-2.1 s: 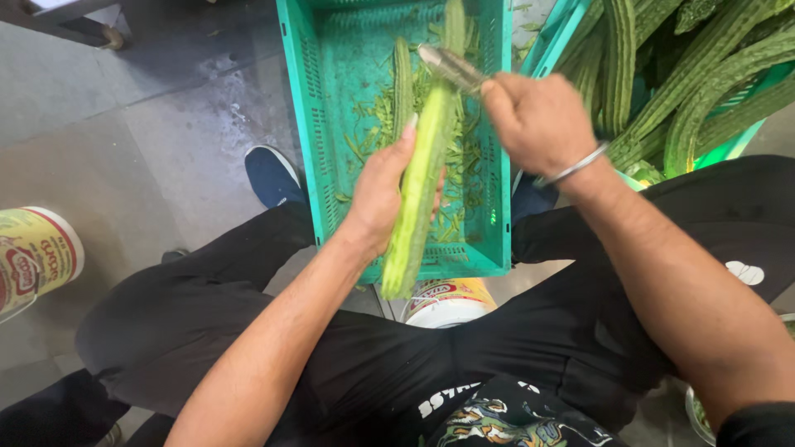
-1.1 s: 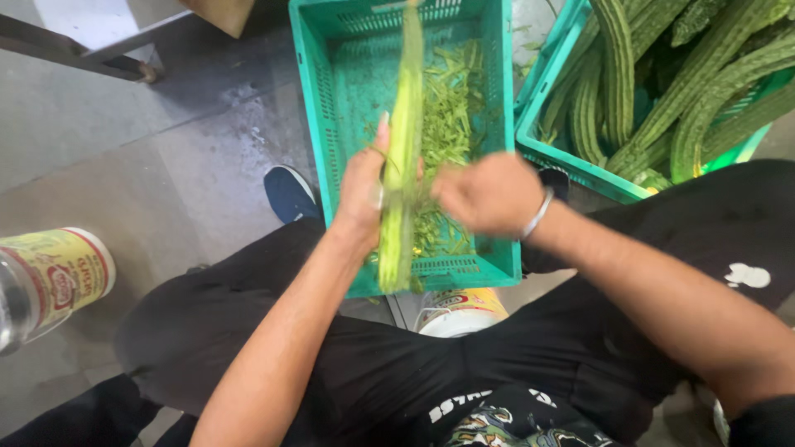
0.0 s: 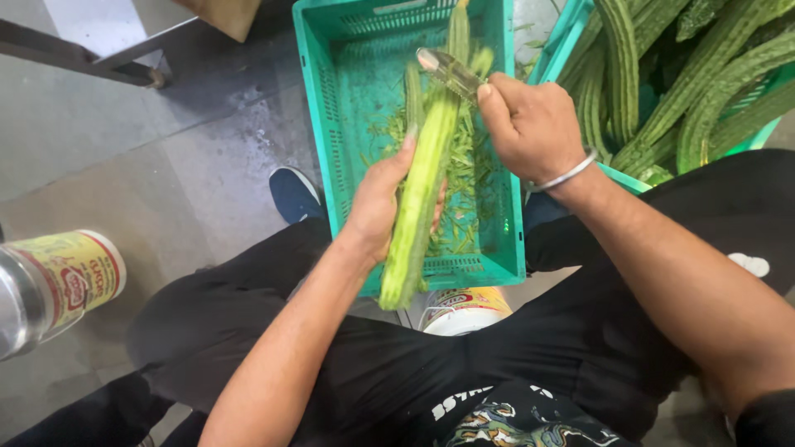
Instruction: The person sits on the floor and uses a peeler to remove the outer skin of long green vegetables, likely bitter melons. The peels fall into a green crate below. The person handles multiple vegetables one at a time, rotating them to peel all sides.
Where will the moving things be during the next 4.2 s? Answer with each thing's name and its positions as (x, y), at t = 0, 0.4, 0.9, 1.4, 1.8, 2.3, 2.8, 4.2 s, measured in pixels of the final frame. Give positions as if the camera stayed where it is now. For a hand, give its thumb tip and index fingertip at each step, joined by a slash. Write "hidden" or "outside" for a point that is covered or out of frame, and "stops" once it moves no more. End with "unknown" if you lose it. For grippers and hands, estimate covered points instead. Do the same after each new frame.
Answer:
long green ridge gourd: (430, 155) (395, 141) (407, 167) (398, 146) (397, 145) (401, 146) (388, 150) (401, 152)
metal peeler with green handle: (465, 82) (429, 178) (427, 170) (418, 218) (416, 216) (423, 142) (435, 178) (418, 228)
left hand: (400, 139)/(434, 171) (361, 121)/(413, 124) (385, 135)/(422, 161) (368, 117)/(410, 140) (372, 120)/(411, 140) (370, 121)/(409, 135) (371, 114)/(401, 131) (379, 123)/(416, 138)
right hand: (472, 106)/(486, 129) (451, 183)/(444, 190) (448, 169)/(467, 175) (431, 197)/(453, 201) (441, 196)/(463, 199) (426, 165)/(451, 175) (446, 181)/(457, 188) (432, 214)/(450, 204)

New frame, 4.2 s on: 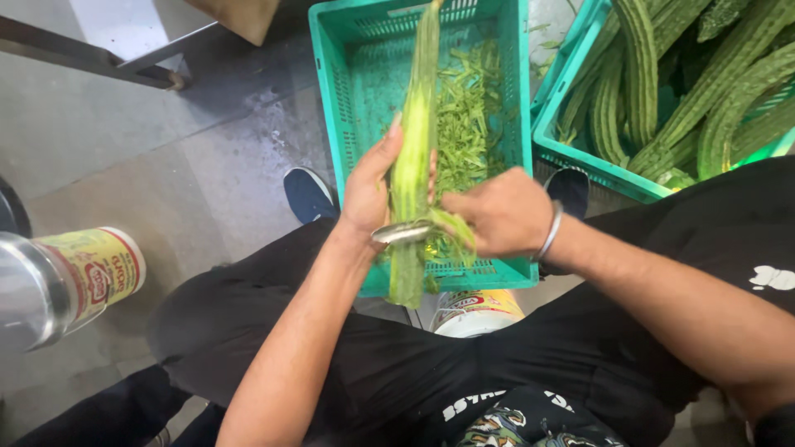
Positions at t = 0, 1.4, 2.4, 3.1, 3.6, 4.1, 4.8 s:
long green ridge gourd: (415, 151) (419, 156) (409, 149) (450, 126) (456, 119) (435, 120) (457, 126)
metal peeler with green handle: (429, 228) (435, 222) (443, 174) (469, 115) (451, 193) (469, 152) (499, 89)
left hand: (394, 123)/(430, 139) (402, 142)/(429, 145) (377, 114)/(420, 122) (420, 150)/(459, 171) (415, 144)/(456, 161) (396, 134)/(446, 160) (417, 145)/(455, 183)
right hand: (444, 215)/(462, 206) (443, 208)/(469, 209) (423, 215)/(429, 204) (484, 112)/(494, 124) (478, 180)/(498, 177) (487, 158)/(500, 166) (516, 96)/(519, 114)

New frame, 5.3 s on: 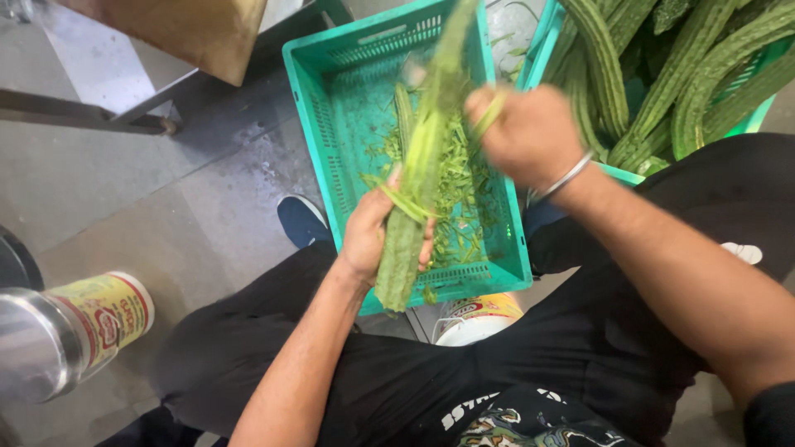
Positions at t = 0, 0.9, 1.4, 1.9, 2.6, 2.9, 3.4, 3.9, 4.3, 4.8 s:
long green ridge gourd: (425, 151) (422, 147) (401, 143) (394, 140) (388, 145) (372, 140) (380, 145) (391, 146) (379, 141) (392, 147)
metal peeler with green handle: (457, 94) (460, 97) (428, 165) (428, 169) (411, 231) (408, 262) (411, 225) (418, 164) (417, 186) (418, 169)
left hand: (385, 174)/(424, 203) (388, 181)/(425, 190) (367, 168)/(414, 181) (367, 163)/(411, 172) (359, 158)/(404, 149) (349, 146)/(391, 132) (351, 151)/(391, 138) (372, 160)/(402, 142) (355, 150)/(392, 137) (364, 160)/(393, 136)
right hand: (458, 101)/(477, 122) (474, 123)/(493, 137) (440, 161)/(465, 171) (431, 177)/(446, 182) (426, 214)/(446, 215) (412, 240)/(433, 233) (426, 213)/(446, 215) (429, 185)/(438, 190) (433, 200)/(434, 197) (426, 202)/(437, 201)

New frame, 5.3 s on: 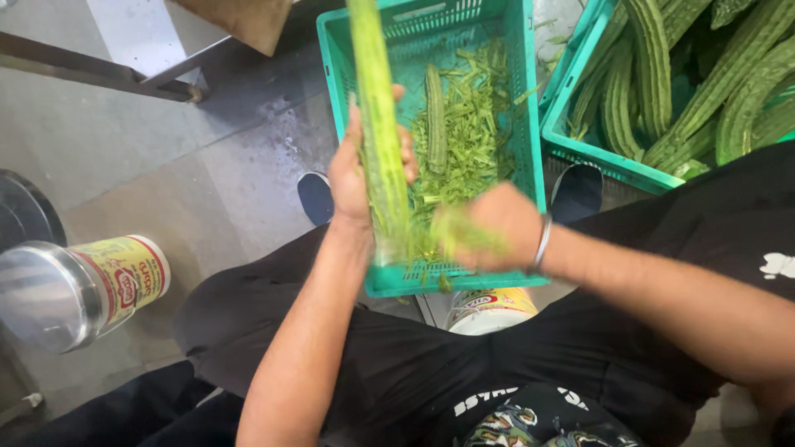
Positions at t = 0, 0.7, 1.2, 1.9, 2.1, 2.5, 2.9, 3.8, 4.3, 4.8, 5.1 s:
long green ridge gourd: (379, 118) (395, 116) (380, 109) (340, 98) (363, 101) (367, 105) (361, 109) (451, 117) (442, 117) (419, 106) (424, 106)
metal peeler with green handle: (429, 248) (434, 175) (425, 195) (431, 258) (424, 221) (428, 206) (441, 212) (479, 55) (472, 71) (440, 176) (451, 109)
left hand: (347, 110)/(398, 89) (369, 111)/(407, 91) (352, 111)/(391, 88) (309, 100)/(349, 70) (331, 103)/(372, 76) (326, 105)/(371, 73) (324, 107)/(367, 73) (414, 136)/(455, 104) (409, 137)/(432, 96) (393, 128)/(409, 88) (393, 118)/(433, 119)
right hand: (435, 239)/(442, 220) (449, 202)/(459, 195) (444, 205)/(454, 198) (443, 246)/(450, 235) (442, 216)/(444, 203) (440, 220)/(450, 216) (457, 215)/(460, 211) (504, 87)/(514, 101) (483, 134)/(500, 143) (462, 167)/(480, 170) (467, 138)/(485, 149)

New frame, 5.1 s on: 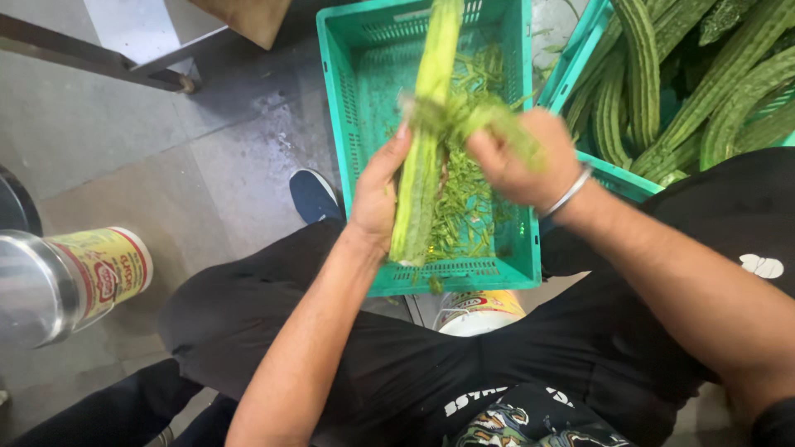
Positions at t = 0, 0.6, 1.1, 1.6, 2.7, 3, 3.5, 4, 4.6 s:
long green ridge gourd: (427, 118) (419, 118) (435, 130) (410, 124) (384, 117) (361, 103) (356, 110) (383, 117) (406, 124)
metal peeler with green handle: (452, 123) (435, 215) (461, 98) (436, 191) (425, 190) (434, 232) (431, 272) (423, 248) (432, 177)
left hand: (398, 128)/(435, 131) (386, 126)/(430, 130) (407, 129)/(453, 134) (385, 130)/(429, 116) (370, 115)/(399, 93) (349, 106)/(379, 83) (331, 106)/(365, 80) (372, 118)/(398, 127) (386, 121)/(415, 127)
right hand: (466, 151)/(484, 163) (454, 217)/(467, 208) (474, 129)/(487, 144) (448, 199)/(460, 195) (443, 211)/(460, 210) (441, 233)/(443, 225) (452, 258)/(460, 246) (448, 234)/(465, 229) (443, 192)/(445, 188)

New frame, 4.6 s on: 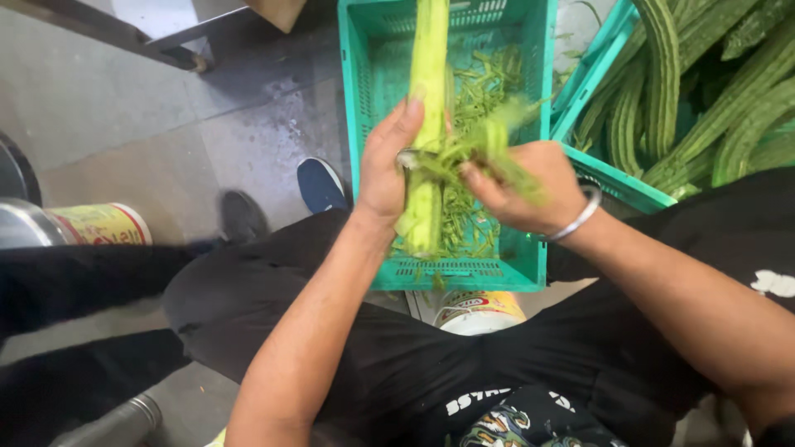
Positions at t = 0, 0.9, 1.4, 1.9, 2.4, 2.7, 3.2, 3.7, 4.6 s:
long green ridge gourd: (429, 106) (406, 92) (444, 115) (443, 118) (449, 120) (455, 117) (441, 125) (438, 121) (433, 113)
metal peeler with green handle: (450, 164) (444, 189) (471, 118) (479, 139) (466, 164) (489, 111) (469, 132) (471, 184) (498, 182)
left hand: (408, 101)/(437, 110) (386, 90)/(417, 98) (423, 115)/(456, 118) (420, 112)/(452, 110) (425, 109)/(449, 102) (425, 95)/(454, 86) (417, 93)/(436, 99) unknown
right hand: (461, 180)/(462, 176) (451, 205)/(460, 198) (493, 129)/(493, 137) (490, 156)/(485, 157) (475, 167)/(487, 171) (490, 142)/(500, 155) (492, 153)/(495, 157) (473, 170)/(491, 182) (485, 200)/(481, 201)

